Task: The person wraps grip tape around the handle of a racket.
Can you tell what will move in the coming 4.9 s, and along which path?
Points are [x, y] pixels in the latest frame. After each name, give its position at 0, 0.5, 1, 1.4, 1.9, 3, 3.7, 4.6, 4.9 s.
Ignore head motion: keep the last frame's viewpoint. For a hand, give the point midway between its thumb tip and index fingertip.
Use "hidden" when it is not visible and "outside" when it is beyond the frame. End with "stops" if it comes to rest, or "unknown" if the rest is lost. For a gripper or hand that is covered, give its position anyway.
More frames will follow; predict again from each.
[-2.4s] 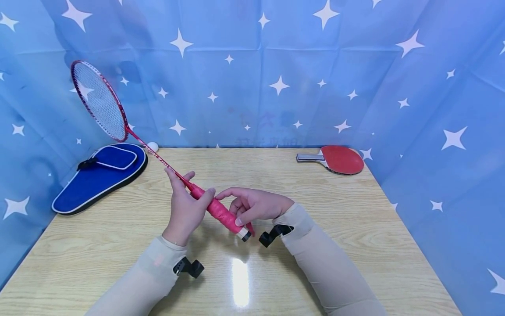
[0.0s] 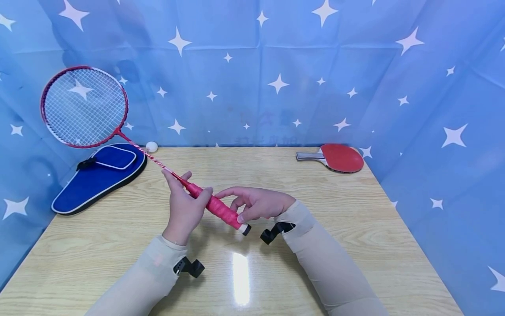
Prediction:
red badminton racket: [138, 147] [135, 147] [135, 146] [135, 151] [135, 150] [123, 149] stops

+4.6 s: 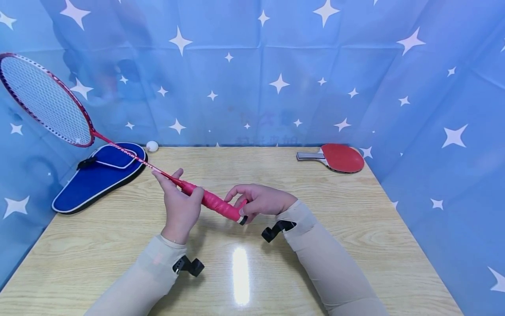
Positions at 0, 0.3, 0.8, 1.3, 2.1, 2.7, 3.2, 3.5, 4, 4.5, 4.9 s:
red badminton racket: [121, 148] [121, 149] [123, 149] [118, 150] [117, 149] [119, 149] [119, 153] [122, 154] [121, 157] [128, 163] [128, 165]
pink grip tape: [222, 206] [222, 205] [222, 205] [220, 204] [220, 204] [221, 204] [222, 203] [224, 202] [226, 198] [229, 196] [231, 197]
right hand: [239, 209] [240, 207] [241, 206] [241, 208] [240, 209] [242, 210] [244, 209] [244, 207] [244, 203] stops

